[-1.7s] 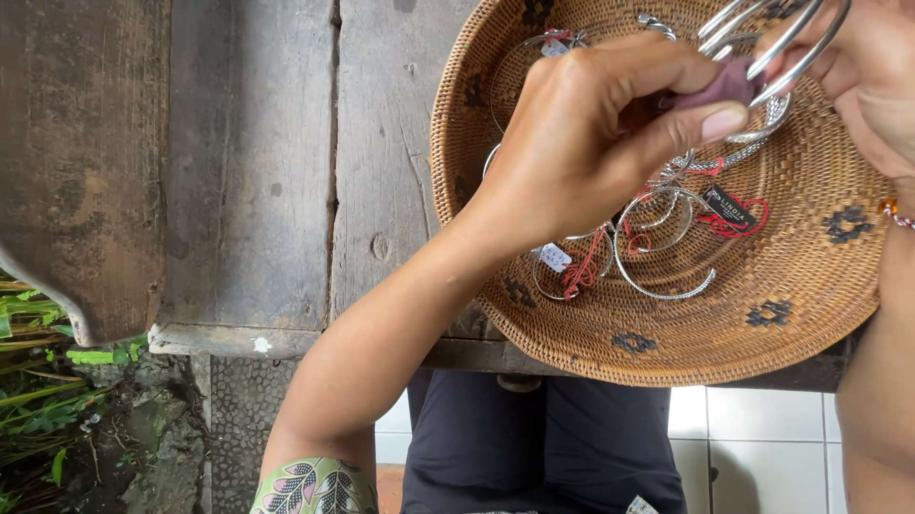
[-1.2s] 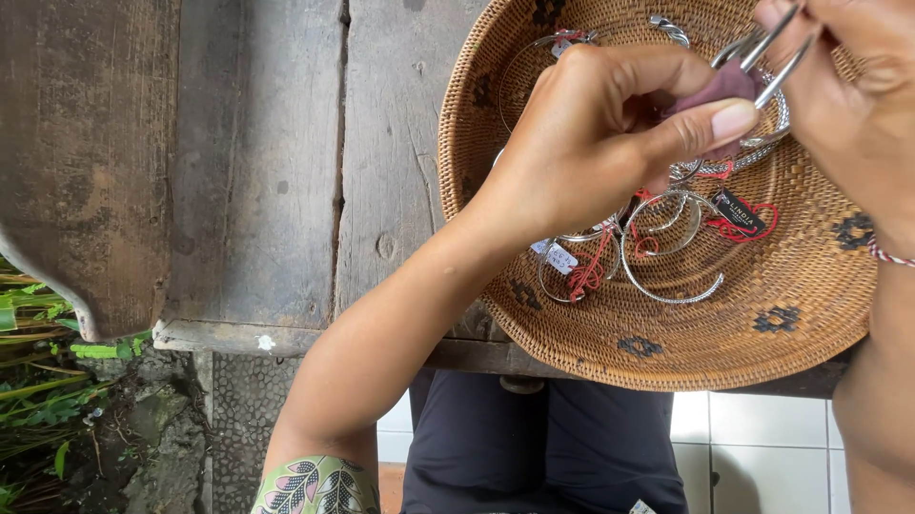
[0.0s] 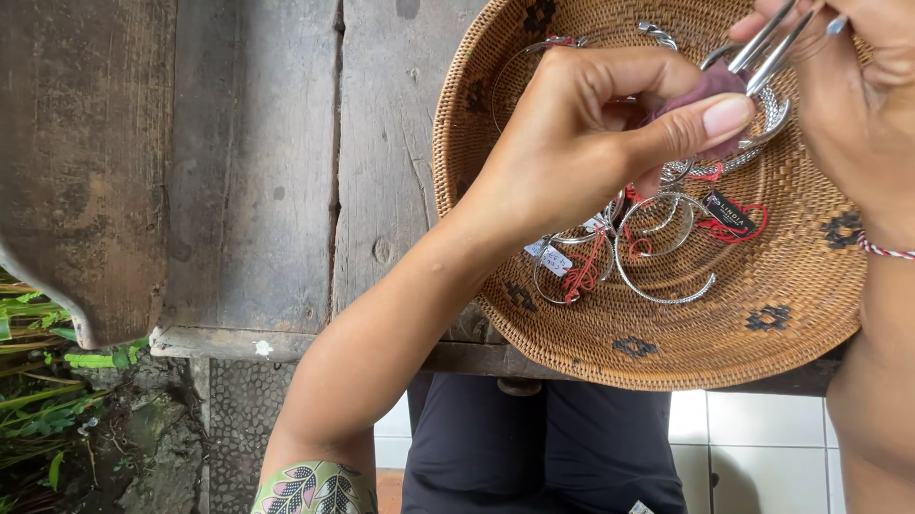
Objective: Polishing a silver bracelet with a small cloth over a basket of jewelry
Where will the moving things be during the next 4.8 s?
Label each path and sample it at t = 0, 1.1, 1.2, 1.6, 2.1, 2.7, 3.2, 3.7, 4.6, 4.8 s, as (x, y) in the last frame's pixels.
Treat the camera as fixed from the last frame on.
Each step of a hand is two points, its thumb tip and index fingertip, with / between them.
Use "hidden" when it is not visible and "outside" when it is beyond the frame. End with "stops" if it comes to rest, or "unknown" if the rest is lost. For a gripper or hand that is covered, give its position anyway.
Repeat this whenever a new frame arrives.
silver double-band cuff bracelet: (765, 47) (753, 85) (757, 76) (784, 44) (757, 55) (747, 39) (772, 47) (727, 51) (754, 57) (739, 82)
small purple polishing cloth: (709, 97) (714, 87) (714, 85) (727, 91) (717, 95) (707, 75) (750, 81) (711, 88) (723, 102) (725, 125)
left hand: (741, 113)/(715, 153) (744, 108)/(683, 160) (747, 109)/(687, 155) (744, 130)/(749, 140) (746, 116)/(647, 157) (738, 101)/(704, 148) (764, 115)/(736, 152) (741, 111)/(704, 149) (753, 127)/(718, 166) (763, 139)/(737, 176)
right hand: (778, 7)/(758, 5) (739, 25)/outside (737, 23)/outside outside/(771, 69) (748, 48)/(737, 41) (725, 42)/outside outside/(784, 53) (721, 45)/outside (764, 9)/(763, 10) (723, 35)/(713, 13)

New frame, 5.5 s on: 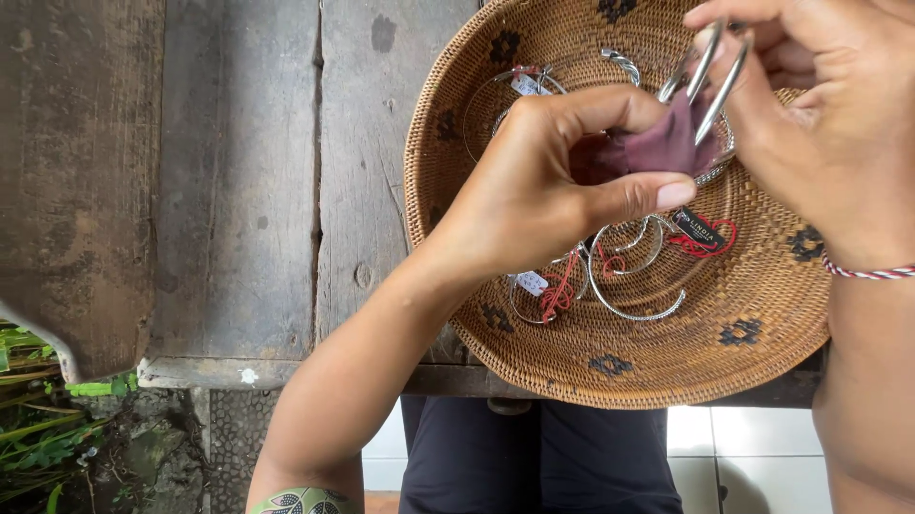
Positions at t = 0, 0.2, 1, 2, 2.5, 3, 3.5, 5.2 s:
silver double-band cuff bracelet: (711, 80) (716, 61) (683, 90) (682, 46) (668, 107) (670, 84) (691, 73) (661, 196)
small purple polishing cloth: (663, 144) (659, 123) (665, 116) (683, 95) (676, 143) (664, 129) (681, 128) (644, 168)
left hand: (695, 190)/(645, 174) (692, 179)/(661, 163) (635, 68)/(652, 177) (681, 125)/(626, 176) (694, 147)/(638, 204) (686, 134)/(609, 192) (693, 148)/(621, 190) (680, 148)/(623, 190)
right hand: (722, 21)/(700, 17) (726, 32)/(706, 12) (701, 21)/(682, 30) (682, 99)/(672, 10) (654, 86)/(640, 55) (671, 64)/(658, 56) (700, 40)/(682, 65) (669, 96)/(644, 70)

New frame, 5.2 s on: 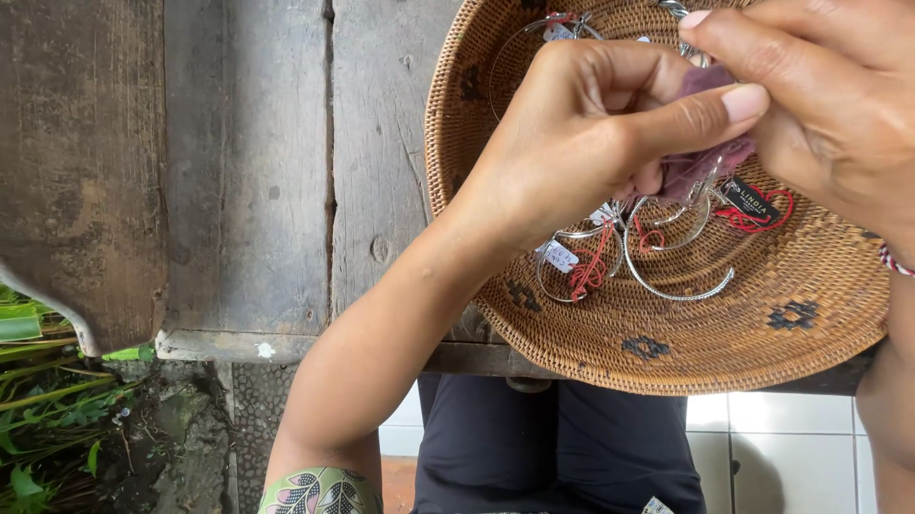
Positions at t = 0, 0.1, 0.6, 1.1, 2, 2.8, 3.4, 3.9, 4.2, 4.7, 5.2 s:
silver double-band cuff bracelet: (708, 164) (738, 45) (700, 161) (742, 54) (740, 20) (759, 73) (705, 131) (812, 38) (811, 42) (808, 49) (755, 78)
small purple polishing cloth: (706, 128) (709, 103) (694, 109) (708, 113) (702, 82) (705, 89) (716, 81) (752, 40) (747, 41) (759, 43) (724, 91)
left hand: (759, 101)/(675, 156) (757, 107)/(700, 142) (742, 87)/(670, 143) (756, 101)/(723, 145) (747, 73)/(677, 124) (749, 81)/(691, 133) (767, 78)/(695, 133) (740, 69)/(764, 56) (742, 65)/(749, 56) (760, 70)/(707, 101) (735, 129)/(712, 137)
right hand: (724, 47)/(696, 17) (740, 16)/(799, 88) (696, 76)/(686, 14) (728, 22)/(703, 1) (723, 15)/outside (715, 23)/(699, 8) (729, 71)/(681, 42) outside unknown

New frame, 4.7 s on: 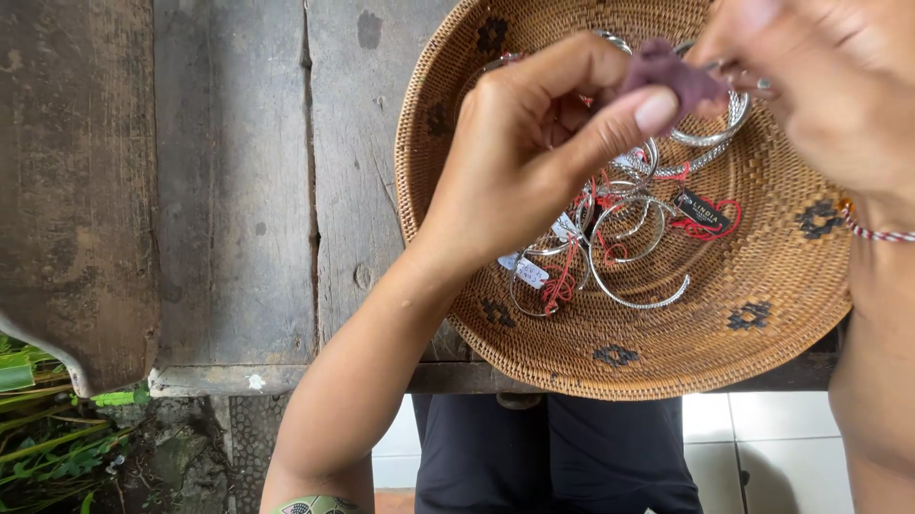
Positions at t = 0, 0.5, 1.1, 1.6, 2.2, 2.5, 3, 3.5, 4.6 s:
silver double-band cuff bracelet: (732, 77) (691, 104) (701, 55) (669, 124) (664, 136) (692, 82) (708, 76) (652, 145) (691, 62)
small purple polishing cloth: (666, 81) (649, 121) (653, 74) (632, 127) (635, 129) (642, 103) (656, 94) (631, 139) (648, 91)
left hand: (668, 105)/(634, 130) (660, 153)/(646, 161) (680, 96)/(649, 110) (661, 142)/(625, 163) (677, 140)/(627, 174) (650, 137)/(643, 136) (663, 120)/(659, 149) (669, 131)/(615, 172) (652, 125)/(634, 128)
right hand: (742, 1)/(700, 84) (709, 44)/(682, 84) outside/(716, 74) (640, 85)/(708, 132) (649, 83)/(662, 139) outside/(747, 60) outside/(767, 67) (646, 79)/(712, 128) outside/(766, 50)

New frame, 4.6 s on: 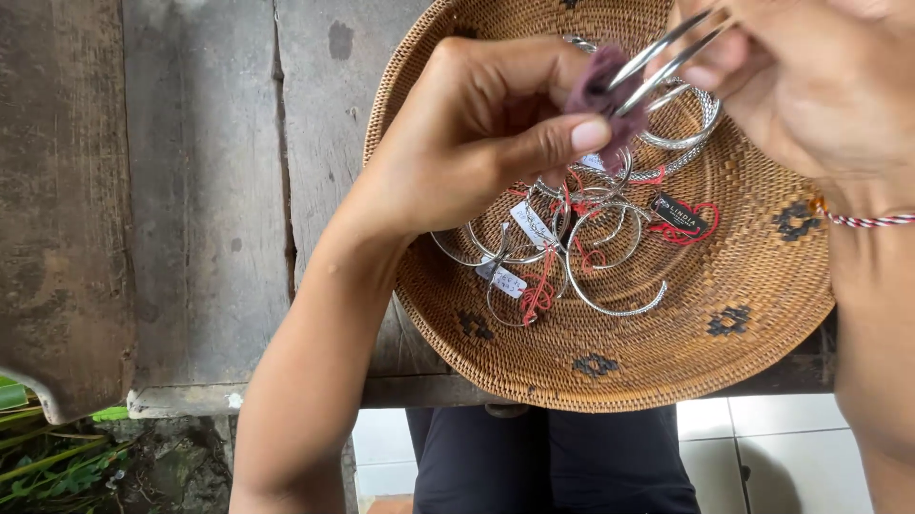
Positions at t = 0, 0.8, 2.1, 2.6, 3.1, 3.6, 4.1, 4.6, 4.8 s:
silver double-band cuff bracelet: (661, 64) (638, 121) (662, 77) (645, 116) (624, 121) (616, 124) (629, 118) (611, 148) (605, 128)
small purple polishing cloth: (606, 100) (593, 142) (617, 123) (609, 183) (604, 162) (599, 168) (606, 160) (606, 197) (591, 169)
left hand: (611, 134)/(596, 137) (616, 170)/(581, 182) (628, 160)/(601, 167) (633, 216)/(586, 211) (633, 203)/(592, 206) (630, 194)/(589, 218) (629, 206)/(599, 195) (638, 213)/(578, 236) (619, 184)/(580, 225)
right hand: outside/(735, 51) (671, 82)/(683, 138) (660, 2)/(684, 28) (597, 69)/(601, 80) (603, 80)/(587, 75) (580, 106)/(572, 75) (598, 66)/(594, 59) (591, 137)/(583, 135) (582, 129)/(557, 73)

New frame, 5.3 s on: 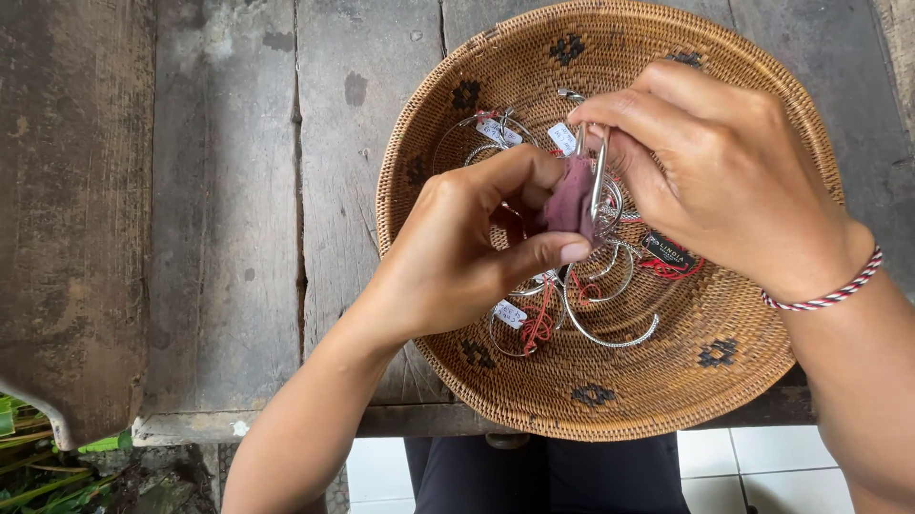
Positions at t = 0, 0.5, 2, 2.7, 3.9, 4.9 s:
small purple polishing cloth: (570, 201) (569, 209) (569, 209) (569, 219) (559, 224) (559, 222)
left hand: (594, 251)/(564, 227) (600, 239)/(560, 244) (578, 219)/(569, 232) (594, 263)/(565, 243) (596, 261)/(534, 251) (595, 259)/(536, 253)
right hand: (608, 129)/(578, 117) (611, 163)/(563, 138) (606, 151)/(561, 113) (616, 161)/(567, 131) (604, 159)/(568, 135) (601, 161)/(566, 137)

